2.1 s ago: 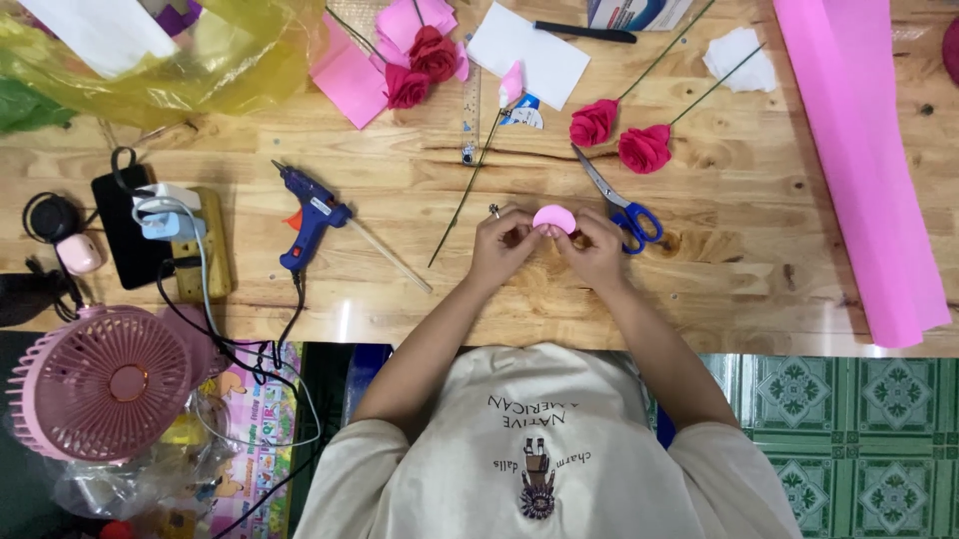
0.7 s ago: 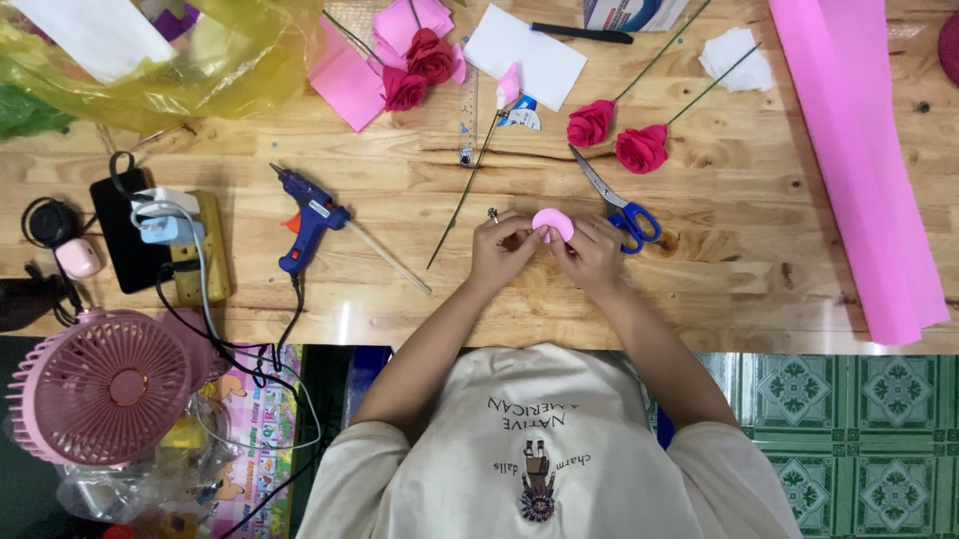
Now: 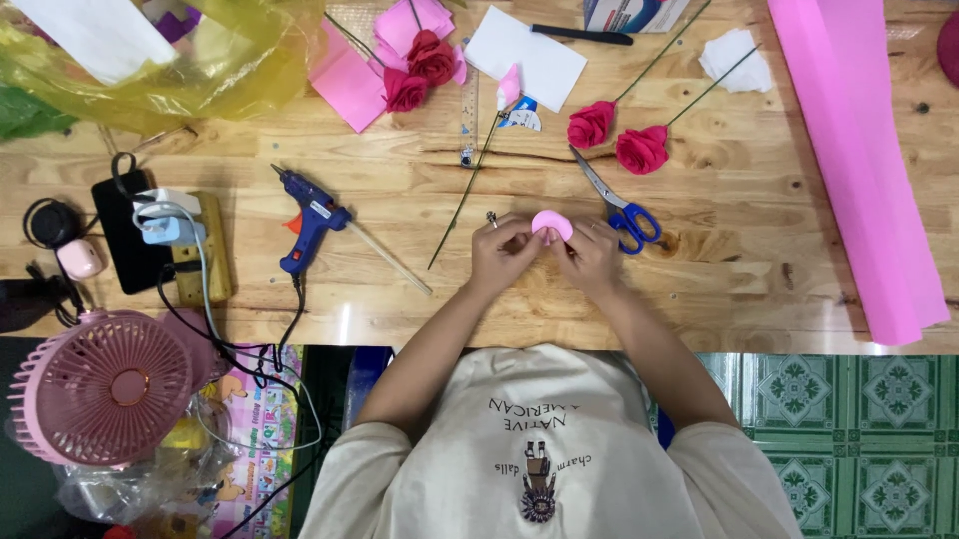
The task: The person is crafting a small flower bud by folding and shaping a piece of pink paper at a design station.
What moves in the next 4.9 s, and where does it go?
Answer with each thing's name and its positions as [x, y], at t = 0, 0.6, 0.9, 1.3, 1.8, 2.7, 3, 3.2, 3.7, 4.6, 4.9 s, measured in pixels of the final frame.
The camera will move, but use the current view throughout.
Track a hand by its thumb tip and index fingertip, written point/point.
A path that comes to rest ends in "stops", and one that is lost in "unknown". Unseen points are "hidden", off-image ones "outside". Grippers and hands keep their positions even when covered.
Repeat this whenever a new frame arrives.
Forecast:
left hand: [545, 229]/[542, 233] [542, 227]/[539, 200] [543, 227]/[548, 211] [543, 224]/[545, 206] [545, 228]/[541, 201] [553, 239]/[550, 234] [552, 240]/[549, 236] [552, 240]/[548, 238] [550, 229]/[549, 222] stops
right hand: [551, 226]/[557, 241] [550, 224]/[561, 239] [550, 223]/[562, 211] [552, 222]/[564, 199] [562, 221]/[556, 214] [564, 221]/[560, 230] [561, 224]/[559, 229] [575, 218]/[568, 225] [547, 229]/[567, 237] [557, 223]/[572, 241] [555, 228]/[566, 228]

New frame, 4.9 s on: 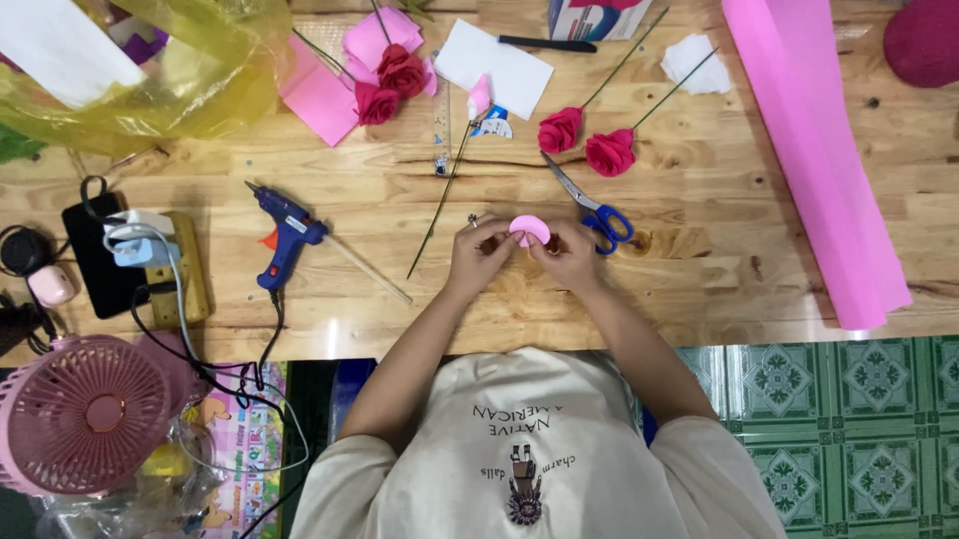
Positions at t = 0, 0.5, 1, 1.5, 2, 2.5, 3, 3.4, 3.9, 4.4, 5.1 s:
pink paper petal: [530, 226] [537, 219] [540, 212] [565, 210] [683, 148] [672, 107] [658, 74] [647, 64] [674, 65] [665, 69] [610, 118]
pink bud on green stem: [478, 100] [478, 100] [482, 95] [561, 185] [506, 194] [605, 160] [600, 171] [461, 235] [332, 189] [329, 182] [454, 181]
left hand: [520, 235]/[522, 228] [516, 231]/[511, 208] [490, 138]/[478, 106] [551, 201]/[549, 163] [519, 216]/[515, 176] [600, 190]/[600, 156] [496, 68]/[493, 55] [473, 108]/[455, 86] [407, 196]/[393, 179] [335, 195]/[318, 180] [476, 206]/[457, 163]
right hand: [530, 232]/[540, 232] [533, 225]/[543, 224] [541, 222]/[548, 219] [558, 215]/[567, 210] [656, 148]/[689, 152] [599, 118]/[604, 111] [667, 85]/[651, 74] [659, 68]/[659, 69] [687, 68]/[691, 67] [675, 77]/[677, 77] [619, 123]/[623, 124]

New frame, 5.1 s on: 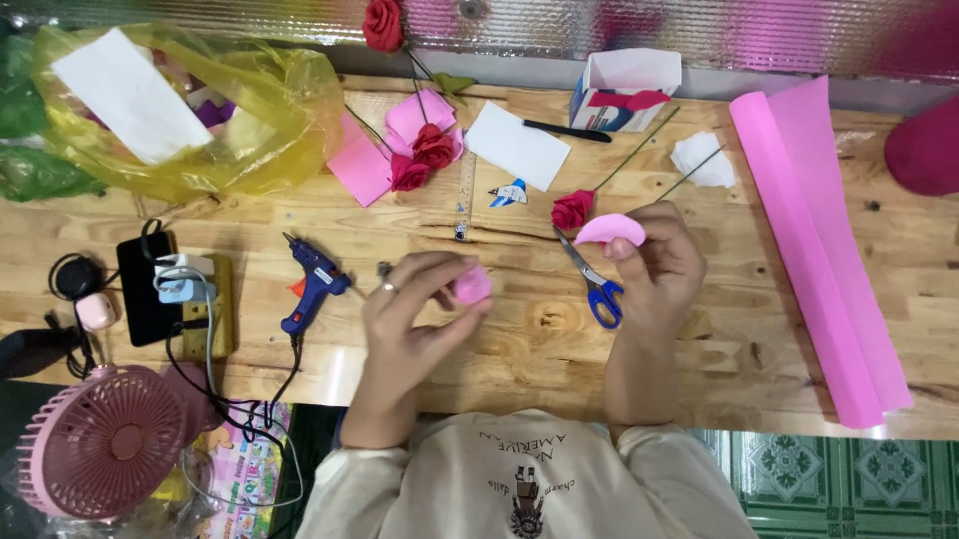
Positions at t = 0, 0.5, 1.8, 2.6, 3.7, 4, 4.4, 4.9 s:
pink paper petal: [611, 229] [607, 279] [556, 318] [558, 329] [559, 334] stops
pink bud on green stem: [470, 284] [582, 347] [545, 328] [547, 337] [547, 348] [547, 346] [550, 348] [550, 356]
left hand: [487, 299]/[474, 265] [591, 359]/[582, 332] [542, 326]/[534, 297] [553, 337]/[545, 315] [548, 347]/[551, 329] [549, 343]/[545, 322] stops
right hand: [618, 236]/[622, 234] [620, 289]/[621, 287] [564, 346]/[577, 334] [550, 348]/[569, 342] [553, 357]/[569, 343] [550, 352]/[564, 338] [548, 353]/[563, 334] [551, 362]/[567, 356]

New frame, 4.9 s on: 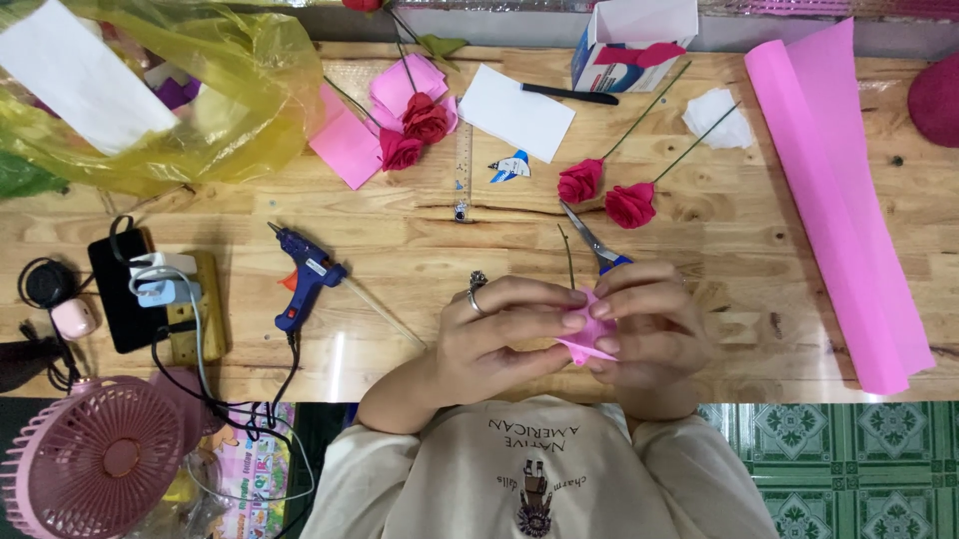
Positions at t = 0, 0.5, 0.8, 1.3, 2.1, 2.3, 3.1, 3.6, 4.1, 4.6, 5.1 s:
pink paper petal: [589, 335] [585, 342] [583, 336] [577, 327] [575, 321] [583, 330] [588, 329] [590, 329] [587, 327] [592, 325] [562, 318]
pink bud on green stem: [580, 355] [581, 356] [577, 351] [572, 336] [572, 329] [576, 338] [583, 338] hidden hidden hidden hidden
left hand: [583, 345]/[584, 320] [585, 347]/[583, 324] [579, 347]/[580, 324] [576, 333]/[574, 310] [574, 331]/[576, 299] [585, 341]/[583, 309] [595, 343]/[607, 324] [589, 342]/[596, 316] [586, 338]/[586, 307] [580, 337]/[586, 311] [560, 338]/[555, 298]
right hand: [579, 358]/[596, 350] [577, 354]/[596, 354] [574, 355]/[588, 339] [565, 341]/[576, 329] [570, 341]/[580, 321] [581, 344]/[586, 318] [600, 349]/[603, 332] [579, 341]/[592, 317] [578, 340]/[589, 314] [576, 342]/[600, 322] [579, 356]/[575, 323]

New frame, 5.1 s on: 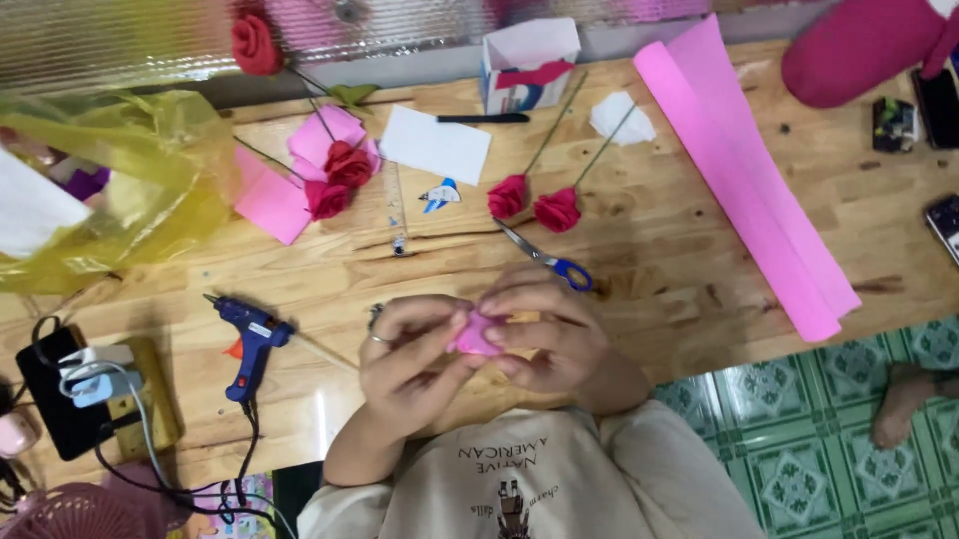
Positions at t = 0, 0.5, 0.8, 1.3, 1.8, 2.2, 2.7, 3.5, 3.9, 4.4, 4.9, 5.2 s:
pink paper petal: [478, 337] [471, 332] [465, 338] [470, 349] [487, 367] [495, 382] [496, 373] [494, 357] [498, 351] [488, 360] stops
pink bud on green stem: hidden hidden hidden hidden hidden hidden [485, 357] [481, 342] [485, 333] [476, 341] stops
left hand: [483, 355]/[468, 319] [486, 352]/[461, 313] [478, 357]/[460, 325] [487, 364]/[468, 329] [488, 375]/[480, 351] [488, 391]/[488, 374] [483, 387]/[483, 372] [486, 376]/[488, 366] [484, 366]/[492, 357] [485, 370]/[486, 354] stops
right hand: [498, 370]/[490, 339] [495, 341]/[481, 332] [488, 348]/[477, 339] [491, 354]/[487, 347] [503, 365]/[499, 358] [517, 384]/[509, 376] [513, 384]/[521, 380] [504, 376]/[513, 358] [507, 367]/[519, 351] [501, 378]/[502, 361] [508, 372]/[507, 359] [507, 373]/[506, 361]

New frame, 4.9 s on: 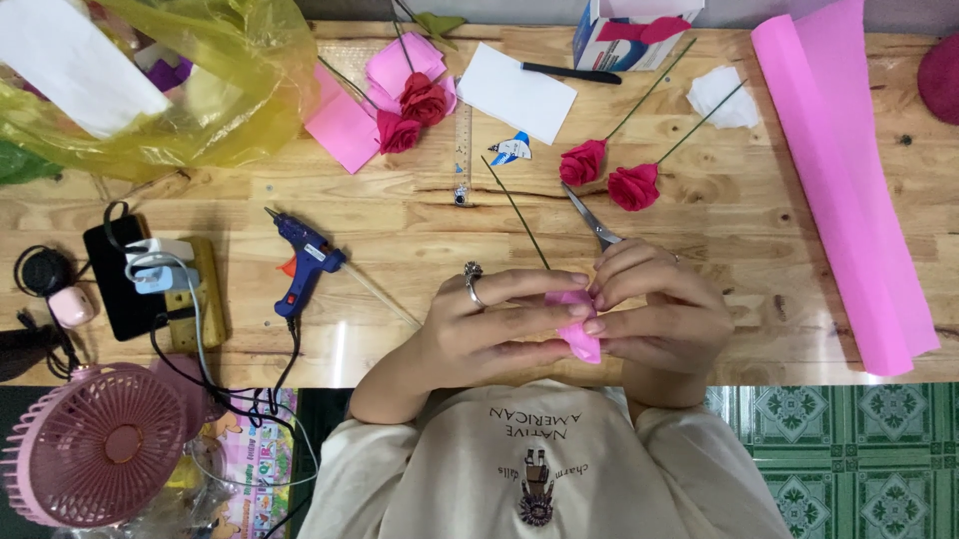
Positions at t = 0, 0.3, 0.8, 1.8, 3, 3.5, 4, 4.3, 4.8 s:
pink paper petal: [577, 326] [579, 330] [576, 328] [573, 324] [614, 373] [596, 337] [581, 306] stops
pink bud on green stem: [565, 302] [569, 307] [562, 302] [561, 301] [602, 351] [582, 320] [571, 292] [574, 310] [568, 297]
left hand: [575, 342]/[584, 316] [574, 339]/[584, 321] [572, 340]/[582, 323] [562, 339]/[575, 329] [602, 393]/[617, 390] [593, 362]/[601, 348] [578, 336]/[576, 305] [568, 329]/[566, 286] [567, 323]/[575, 303]
right hand: [587, 342]/[589, 328] [587, 342]/[587, 330] [587, 338]/[591, 329] [585, 332]/[588, 318] [721, 333]/[560, 250] [667, 332]/[603, 241] [591, 332]/[592, 301] [578, 337]/[576, 299] [587, 329]/[592, 307]

